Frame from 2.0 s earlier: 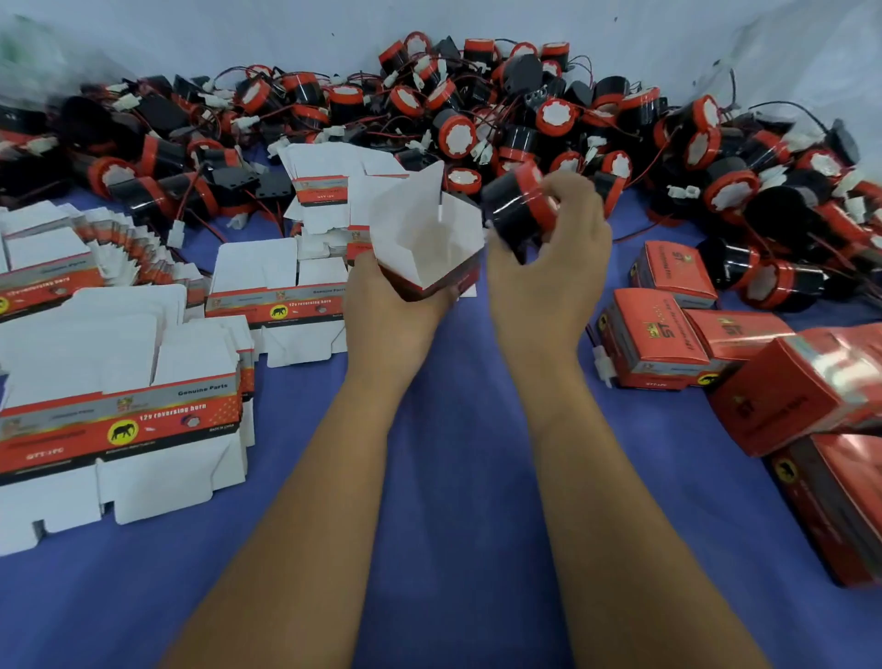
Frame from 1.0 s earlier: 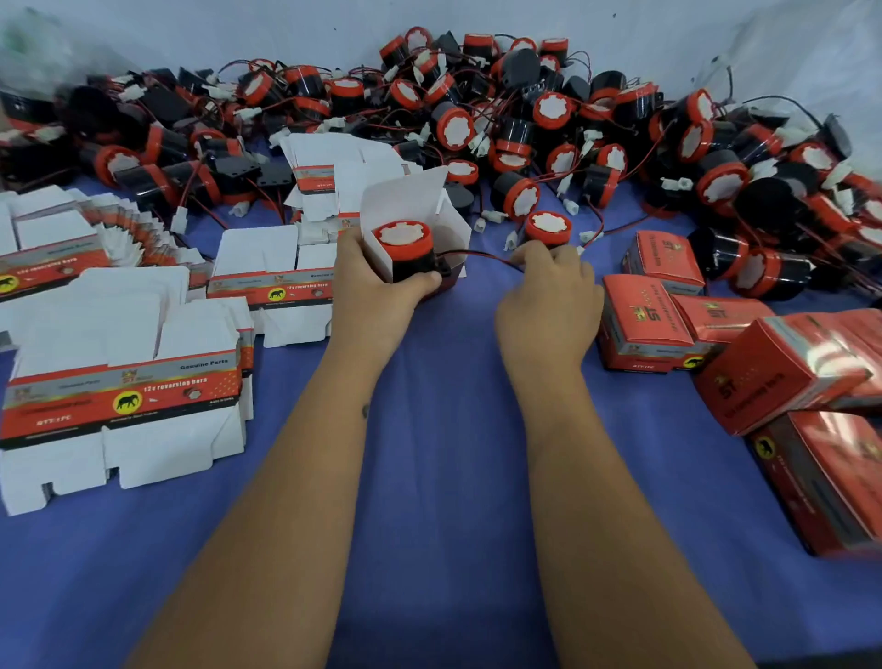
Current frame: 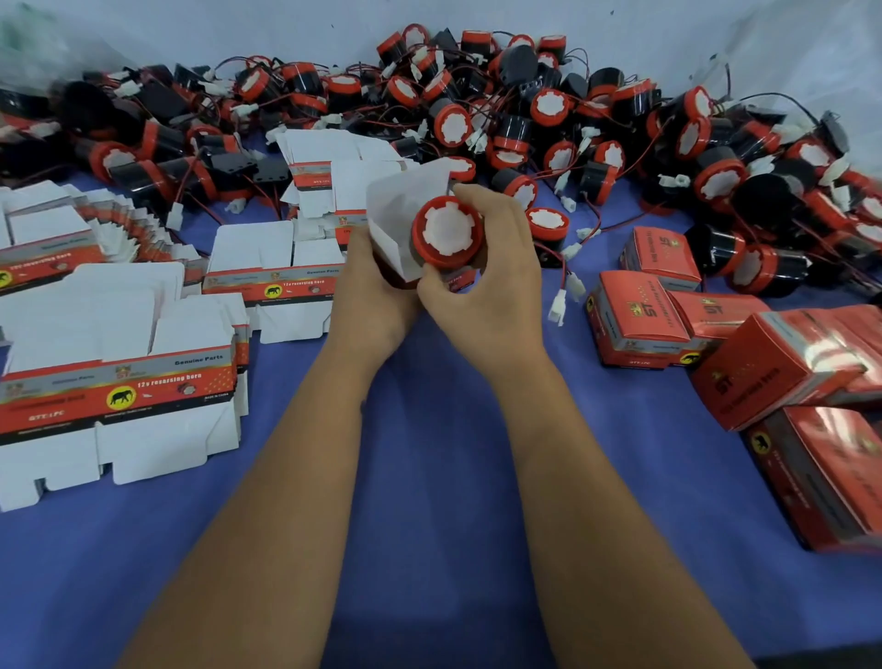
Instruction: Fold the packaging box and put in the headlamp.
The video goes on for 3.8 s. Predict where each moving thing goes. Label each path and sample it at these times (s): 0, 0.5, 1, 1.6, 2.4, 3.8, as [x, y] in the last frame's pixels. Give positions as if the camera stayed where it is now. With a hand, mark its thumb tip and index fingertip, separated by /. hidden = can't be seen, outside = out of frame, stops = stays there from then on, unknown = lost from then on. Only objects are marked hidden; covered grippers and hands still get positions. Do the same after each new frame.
red packaging box: [411, 232] [434, 245] [424, 256] [433, 273] [426, 273] [427, 268]
black and red headlamp: [448, 233] [427, 253] [418, 264] [416, 271] [415, 277] [411, 271]
left hand: [442, 270]/[403, 228] [434, 291]/[420, 231] [452, 287]/[412, 233] [439, 293]/[425, 233] [427, 272]/[419, 230] [455, 271]/[400, 224]
right hand: [434, 264]/[459, 198] [424, 289]/[430, 220] [478, 252]/[476, 283] [504, 228]/[485, 211] [447, 251]/[445, 222] [493, 268]/[474, 226]

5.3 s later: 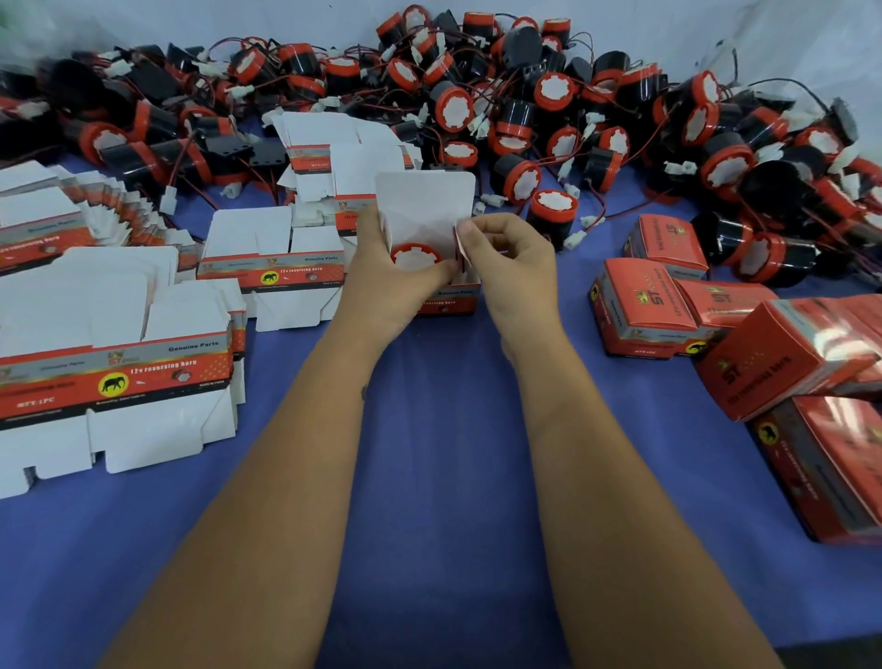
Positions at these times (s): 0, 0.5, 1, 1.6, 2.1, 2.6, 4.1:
red packaging box: [429, 259] [424, 263] [440, 275] [447, 263] [444, 266] [439, 264] [436, 255]
left hand: [459, 259]/[408, 207] [375, 218]/[425, 215] [411, 250]/[429, 218] [415, 248]/[431, 218] [423, 262]/[432, 217] [416, 244]/[419, 201] [406, 240]/[417, 212]
right hand: [465, 225]/[461, 229] [457, 250]/[439, 242] [477, 255]/[461, 235] [459, 267]/[453, 227] [458, 272]/[457, 232] [462, 249]/[451, 222] [439, 277]/[453, 233]

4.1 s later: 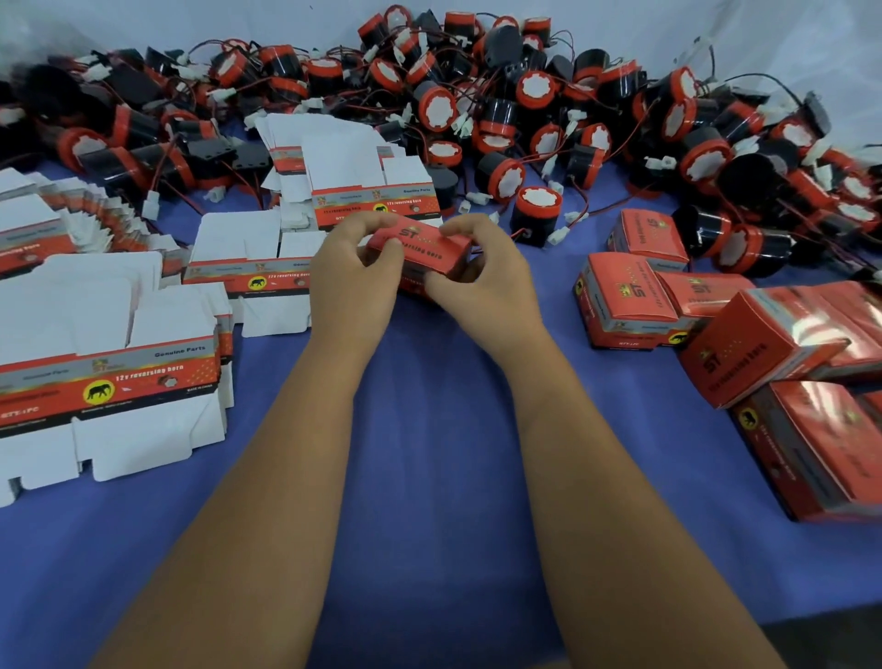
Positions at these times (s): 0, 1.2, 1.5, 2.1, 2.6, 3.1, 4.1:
red packaging box: [422, 254] [694, 184] stops
red packaging box: [372, 196] [372, 196] [372, 196] [372, 196] [408, 211] [443, 209] [407, 215]
left hand: [391, 240]/[401, 212] [575, 208]/[595, 218] [608, 220]/[636, 231] [439, 239]/[469, 222] [395, 270]/[346, 224] [406, 243]/[395, 222] [374, 246]/[385, 218]
right hand: [425, 276]/[438, 231] [596, 243]/[586, 211] [630, 277]/[611, 236] [475, 247]/[462, 219] [446, 267]/[441, 271] [446, 271]/[457, 259] [418, 265]/[445, 227]

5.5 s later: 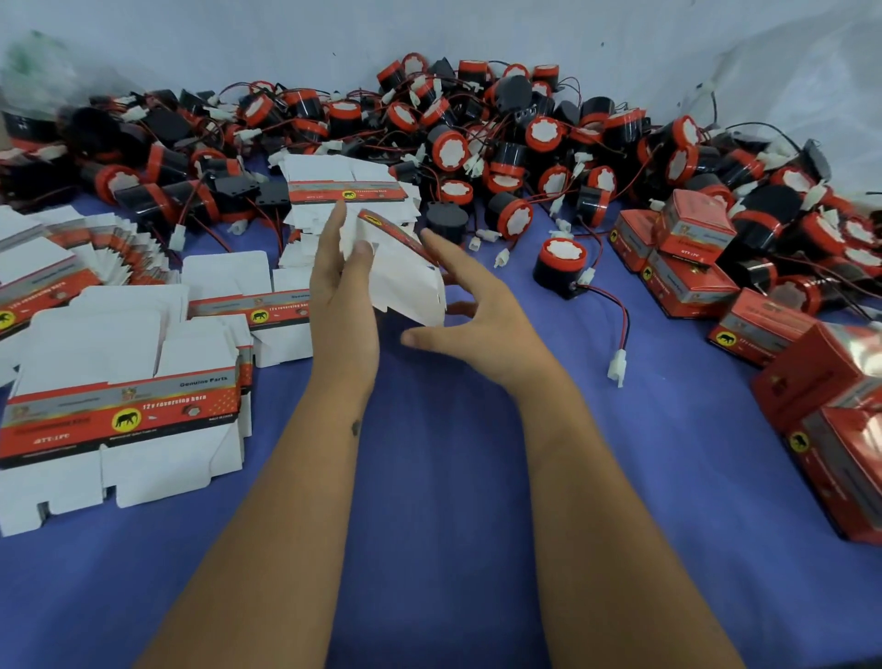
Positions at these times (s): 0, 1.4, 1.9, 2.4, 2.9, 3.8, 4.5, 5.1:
red packaging box: [400, 265] [440, 284] [433, 289] [435, 301] [423, 293] [436, 268] [430, 269] [423, 263]
black and red headlamp: [560, 265] [560, 265] [560, 265] [560, 265] [560, 265] [560, 265] [560, 265] [541, 271]
left hand: [364, 247]/[348, 202] [407, 259]/[417, 220] [395, 264]/[406, 227] [414, 275]/[417, 265] [380, 249]/[405, 226] [470, 316]/[367, 205] [461, 296]/[407, 252] [439, 297]/[396, 257]
right hand: [405, 338]/[428, 237] [441, 272]/[447, 244] [457, 272]/[436, 240] [448, 279]/[447, 259] [455, 254]/[429, 264] [476, 274]/[498, 220] [515, 242]/[547, 222] [532, 277]/[557, 256]

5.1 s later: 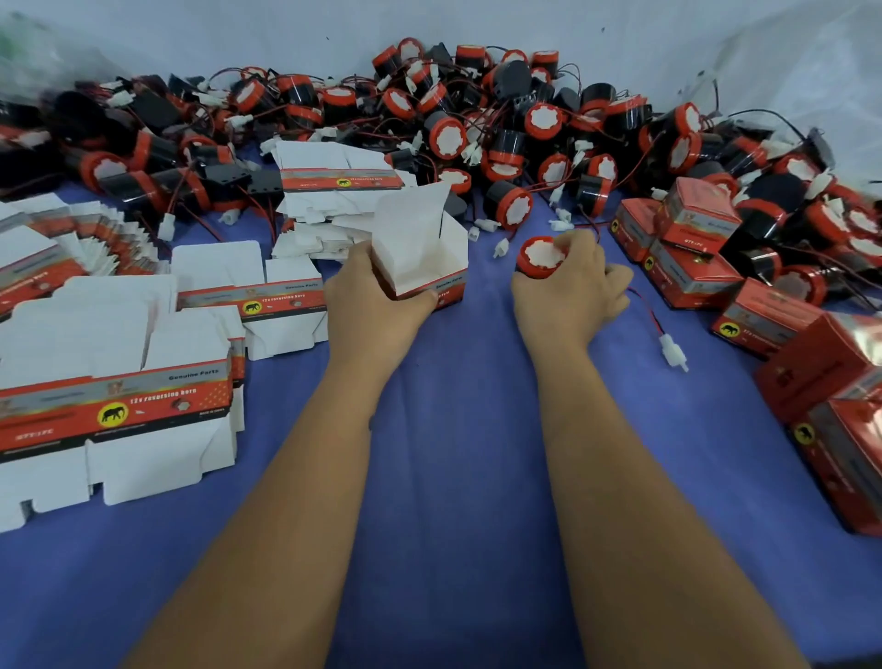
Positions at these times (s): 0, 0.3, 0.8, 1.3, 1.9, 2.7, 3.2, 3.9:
red packaging box: [420, 252] [415, 251] [433, 255] [444, 266] [453, 277] [449, 277] [431, 266] [427, 278]
black and red headlamp: [542, 261] [472, 246] [430, 265] [430, 283] [438, 290] [439, 294] [425, 283] [414, 293]
left hand: [437, 287]/[392, 247] [443, 293]/[403, 251] [431, 304]/[419, 250] [460, 304]/[420, 254] [463, 310]/[439, 263] [463, 312]/[436, 257] [428, 264]/[402, 223] [420, 273]/[408, 243]
right hand: [532, 267]/[558, 245] [462, 274]/[484, 211] [432, 290]/[437, 252] [513, 253]/[513, 280] [519, 224]/[461, 230] [490, 263]/[481, 250] [451, 277]/[462, 305] [486, 253]/[474, 238]

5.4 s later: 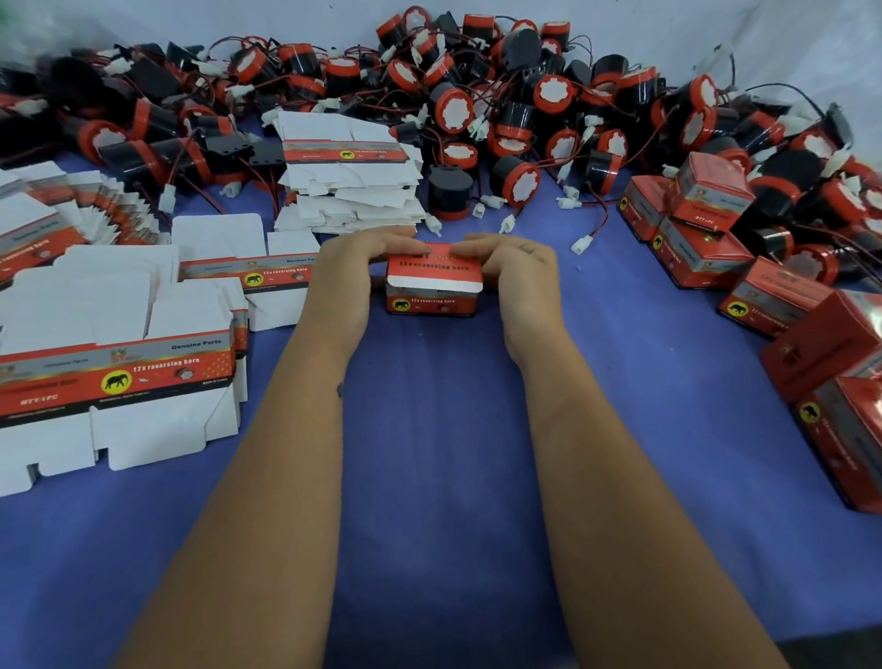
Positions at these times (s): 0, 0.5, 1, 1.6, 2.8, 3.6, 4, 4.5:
red packaging box: [433, 279] [432, 269] [433, 273] [433, 271] hidden [649, 285] stops
flat unfolded packaging box: [251, 272] [251, 272] [251, 272] [251, 272] [251, 272] [251, 272] [233, 262] [253, 270]
left hand: [393, 246]/[421, 234] [408, 276]/[435, 232] [409, 259]/[436, 226] [405, 268]/[438, 239] [381, 233]/[415, 232] [386, 272]/[381, 252] [331, 241]/[323, 216] [343, 221]/[362, 206]
right hand: [476, 268]/[451, 252] [442, 278]/[441, 240] [452, 247]/[440, 228] [446, 265]/[440, 244] [493, 243]/[477, 207] [472, 252]/[462, 250] [394, 276]/[385, 243] [364, 273]/[340, 268]

